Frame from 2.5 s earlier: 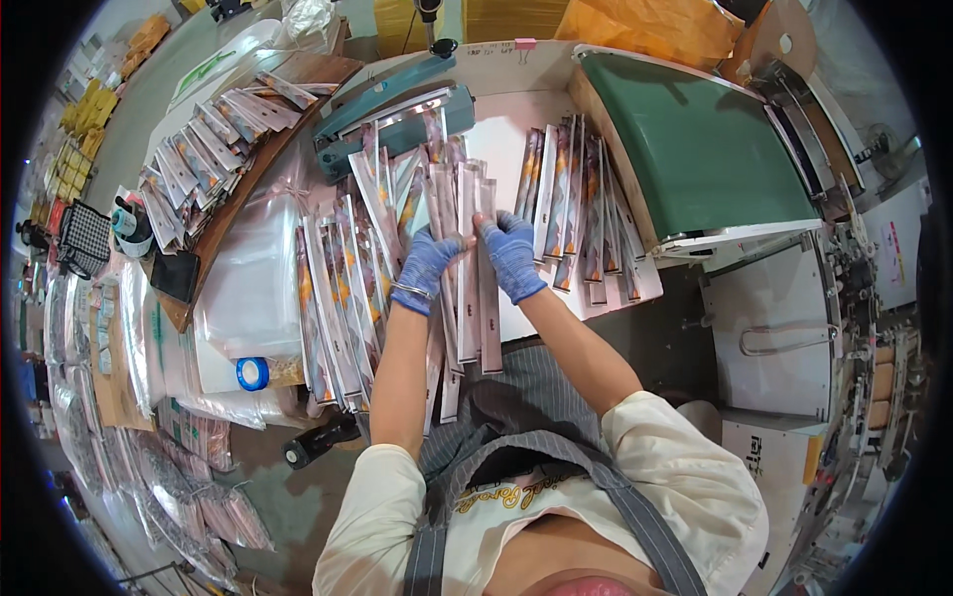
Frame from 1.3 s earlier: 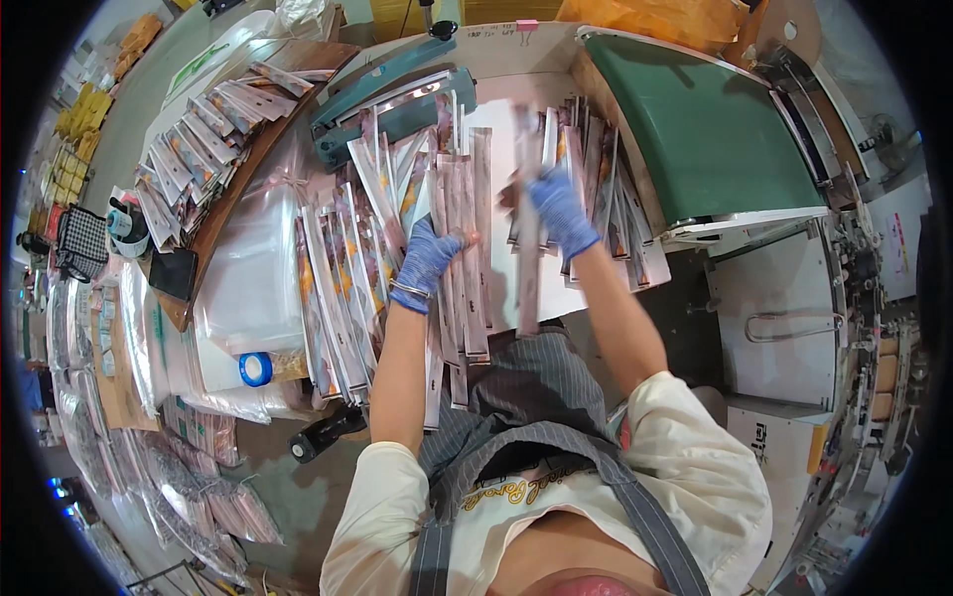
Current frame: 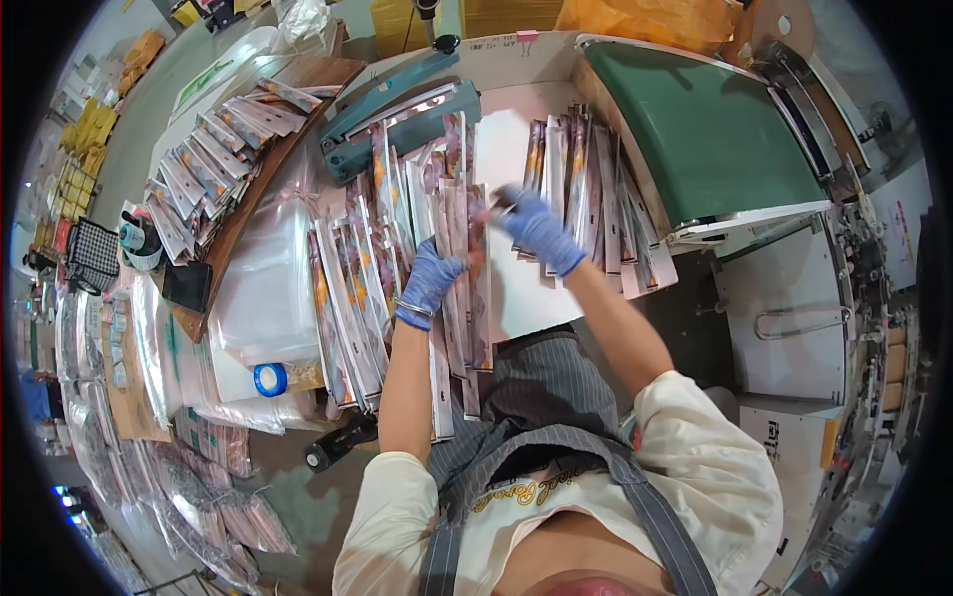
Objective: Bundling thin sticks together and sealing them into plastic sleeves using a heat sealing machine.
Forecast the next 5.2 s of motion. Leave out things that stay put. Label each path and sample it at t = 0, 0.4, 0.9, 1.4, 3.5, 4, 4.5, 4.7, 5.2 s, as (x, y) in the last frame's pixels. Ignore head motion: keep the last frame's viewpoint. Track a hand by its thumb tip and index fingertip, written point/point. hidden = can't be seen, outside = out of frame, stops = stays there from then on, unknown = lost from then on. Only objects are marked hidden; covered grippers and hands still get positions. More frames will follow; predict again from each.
bundle of wrapped sticks: (390, 276) (386, 280) (386, 280) (384, 276) (383, 301) (395, 284) (403, 280) (398, 285) (396, 288)
left hand: (477, 255)/(470, 237) (477, 268)/(468, 253) (473, 271)/(460, 254) (485, 232)/(481, 232) (368, 300)/(332, 269) (410, 260)/(397, 237) (489, 266)/(485, 247) (471, 264)/(464, 257) (469, 274)/(474, 270)
right hand: (483, 211)/(496, 198) (509, 187)/(506, 194) (472, 321)/(474, 318) (549, 191)/(569, 176) (494, 213)/(498, 196) (475, 233)/(474, 222) (492, 235)/(491, 245) (502, 238)/(510, 240) (549, 187)/(568, 170)

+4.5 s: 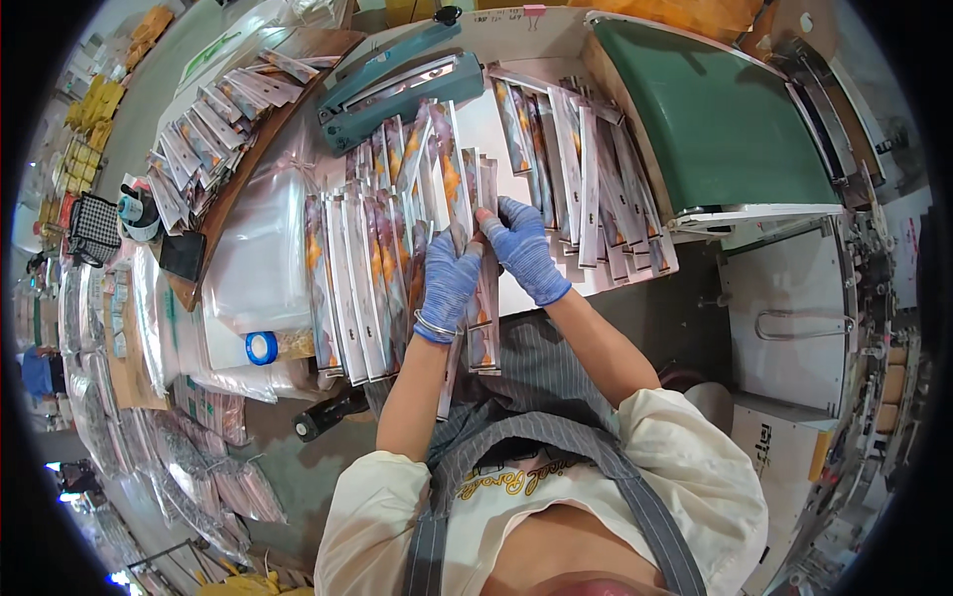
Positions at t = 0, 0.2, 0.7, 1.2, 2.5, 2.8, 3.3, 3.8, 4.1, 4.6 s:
bundle of wrapped sticks: (390, 253) (384, 259) (382, 261) (382, 269) (378, 255) stops
bundle of wrapped sticks: (584, 176) (584, 176) (578, 176) (566, 175) (587, 179) (599, 181) (577, 170) (569, 174) (568, 172) (548, 176)
left hand: (478, 242)/(475, 223) (459, 240)/(453, 232) (455, 249)/(462, 245) (459, 311)/(428, 275) (487, 235)/(480, 219) (511, 212)/(504, 198) (500, 209)/(496, 205) (499, 199)/(498, 198) (497, 204)/(506, 195) (460, 213)/(438, 194)
right hand: (481, 211)/(481, 220) (493, 214)/(502, 217) (544, 163)/(564, 147) (565, 142)/(581, 121) (535, 144)/(535, 143) (514, 164)/(522, 162) (509, 177)/(528, 182) (575, 105)/(595, 92) (533, 137)/(540, 119) (564, 116)/(579, 84)

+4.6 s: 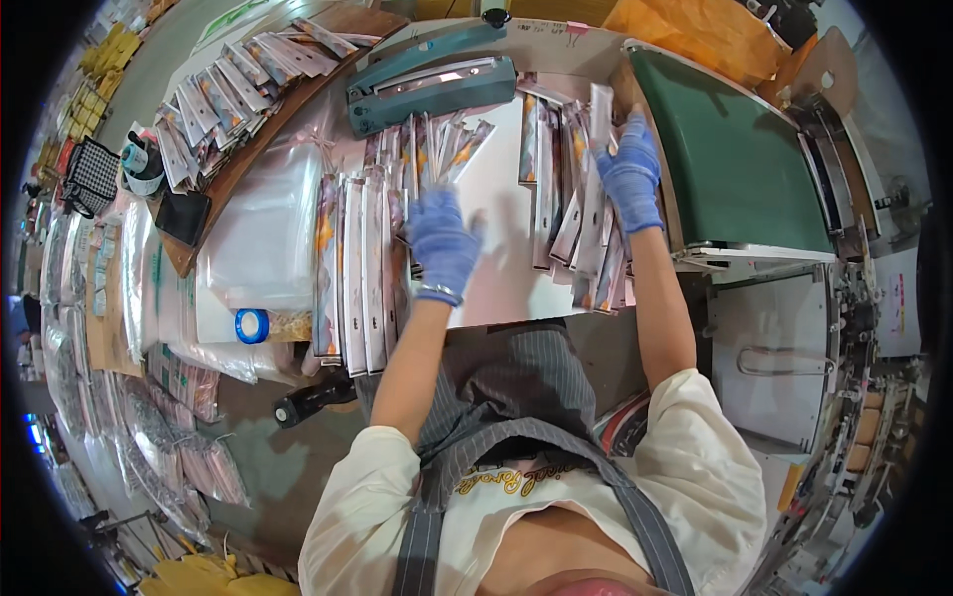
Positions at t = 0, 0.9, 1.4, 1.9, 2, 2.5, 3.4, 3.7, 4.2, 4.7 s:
bundle of wrapped sticks: (384, 246) (374, 247) (382, 251) (422, 233) (436, 219) (447, 355) (450, 309) (421, 216) (401, 217) (460, 392)
bundle of wrapped sticks: (581, 194) (591, 199) stops
left hand: (480, 217)/(460, 195) (464, 235)/(441, 227) (396, 294)/(324, 262) (417, 199)/(351, 190) (424, 184)/(363, 178) (453, 393)/(421, 350) (468, 356)/(429, 297) (431, 308)/(436, 248) (434, 291)/(421, 189) (281, 277)/(274, 270)
right hand: (596, 138)/(615, 111) (529, 155)/(542, 152) (502, 208)/(509, 194) (459, 173)/(486, 162) (445, 162)/(474, 160) (486, 376)/(474, 337) (468, 345)/(468, 295) (434, 313)/(421, 188) (397, 251)/(392, 154) (427, 308)/(411, 318)

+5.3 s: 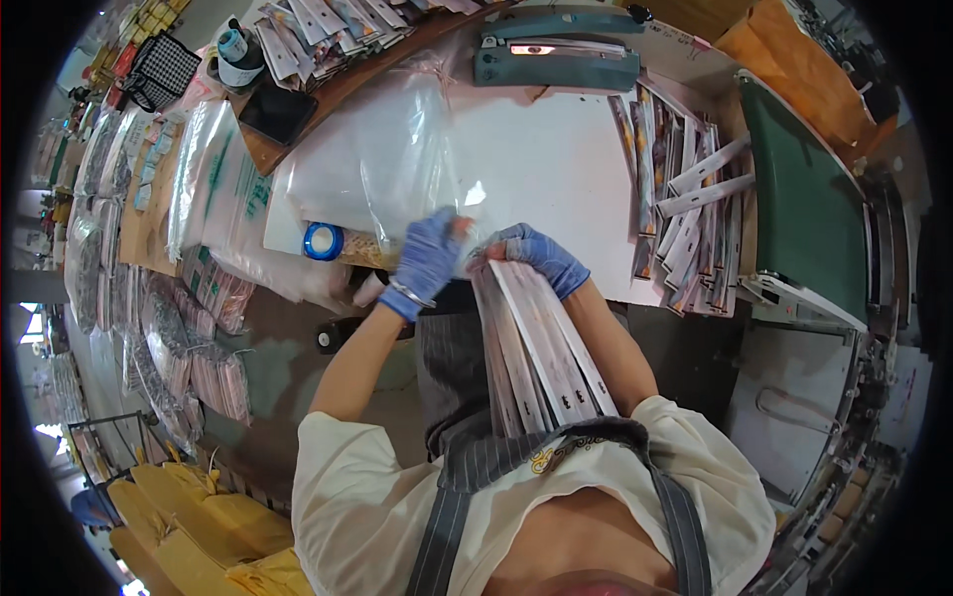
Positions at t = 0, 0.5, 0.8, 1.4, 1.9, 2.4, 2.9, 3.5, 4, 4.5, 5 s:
bundle of wrapped sticks: (536, 346) (576, 348) (538, 358) (596, 322) (595, 161) (625, 178) (559, 139) (524, 146) (528, 154) stops
bundle of wrapped sticks: (688, 201) (688, 201) (688, 201) (688, 201) (688, 201) (688, 201) (688, 201) (688, 201) (685, 204) (680, 196) (628, 204)
clear plastic sleeve: (417, 171) (463, 193) (465, 209) (592, 305) (588, 150) (624, 157) (558, 135) (524, 139) (530, 149) stops
single wrapped stick: hidden hidden hidden hidden hidden hidden hidden hidden (678, 109) (673, 19) hidden
left hand: (467, 223)/(459, 223) (433, 242)/(438, 206) (482, 311)/(511, 277) (526, 339)/(555, 321) (518, 52)/(524, 63) (634, 144)/(624, 123) (535, 96)/(537, 100) (515, 149)/(480, 116) (668, 107)/(675, 98) (675, 13)/(679, 14) (661, 177)/(633, 150)
right hand: (498, 247)/(487, 259) (591, 249)/(568, 255) (511, 250)/(503, 208) (651, 342)/(616, 330) (662, 103)/(694, 74) (661, 26)/(666, 14) (634, 29)/(631, 26) (648, 76)/(670, 66) (700, 155)/(743, 173) (707, 190)/(735, 176) (662, 169)/(670, 169)

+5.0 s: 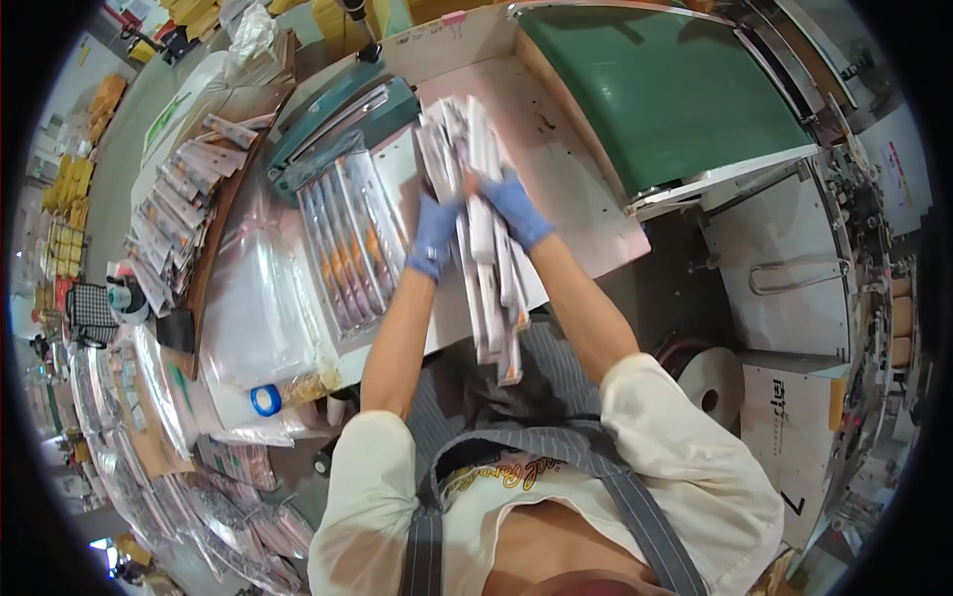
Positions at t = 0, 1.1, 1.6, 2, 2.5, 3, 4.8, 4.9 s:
bundle of wrapped sticks: (474, 223) (436, 254) (487, 371) (475, 375) (462, 389) (458, 396) (479, 386) (475, 385)
clear plastic sleeve: hidden (246, 335) (246, 335) (249, 333) (265, 334) (269, 346) (327, 323) (325, 341)
left hand: (474, 187)/(448, 173) (356, 279)/(382, 246) (289, 401)/(275, 402) (262, 364)/(255, 367) (338, 343)/(329, 335) (311, 355)/(310, 358) (387, 375)/(389, 333) (390, 383)/(393, 342)
right hand: (474, 175)/(498, 161) (386, 299)/(359, 215) (393, 327)/(398, 335) (378, 335)/(384, 347) (358, 355)/(362, 365) (353, 359)/(353, 363) (398, 334)/(378, 323) (392, 337)/(369, 318)

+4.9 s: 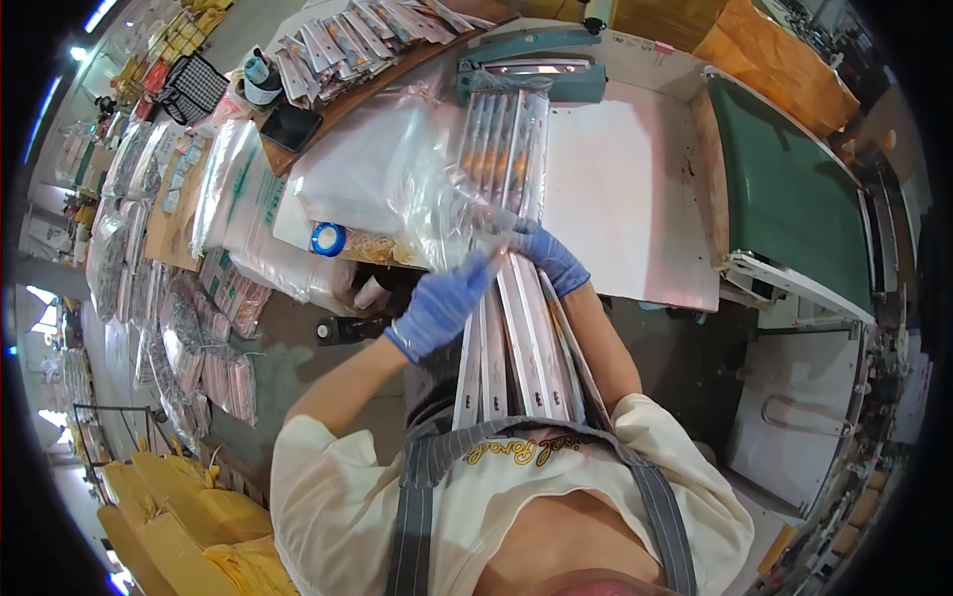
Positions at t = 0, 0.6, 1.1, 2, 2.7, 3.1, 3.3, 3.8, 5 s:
bundle of wrapped sticks: (502, 153) (502, 153) (502, 153) (502, 153) (502, 153) (502, 153) (482, 160) (422, 197) (422, 197)
bundle of wrapped sticks: (517, 335) (580, 323) (566, 220) (610, 156) (540, 129) (499, 145) (489, 135) (496, 161) (443, 185)
clear plastic sleeve: (502, 146) (502, 146) (502, 146) (502, 146) (502, 146) (502, 146) (492, 161) (422, 197) (422, 197)
clear plastic sleeve: (447, 201) (602, 229) (566, 220) (604, 133) (540, 125) (499, 143) (491, 128) (496, 152) (441, 180)
teal heat sealer: (532, 66) (532, 66) (532, 66) (532, 66) (523, 63) (496, 70) (523, 59) stops
large clear bag with green print: (256, 216) (256, 216) (256, 216) (256, 216) (256, 216) (256, 216) (256, 216) (276, 238) (227, 351)
left hand: (467, 278)/(498, 242) (557, 317)/(589, 302) (517, 215)/(539, 184) (614, 152)/(606, 133) (525, 98)/(529, 104) (499, 101)/(500, 105) (464, 155)/(444, 146) (309, 246)/(306, 244) (287, 345)/(293, 356)
right hand: (498, 238)/(483, 215) (615, 300)/(593, 291) (628, 265)/(618, 243) (616, 28)/(623, 24) (597, 38)/(590, 36) (570, 53)/(581, 48) (517, 139)/(548, 114) (529, 140)/(551, 127) (299, 352)/(301, 341)

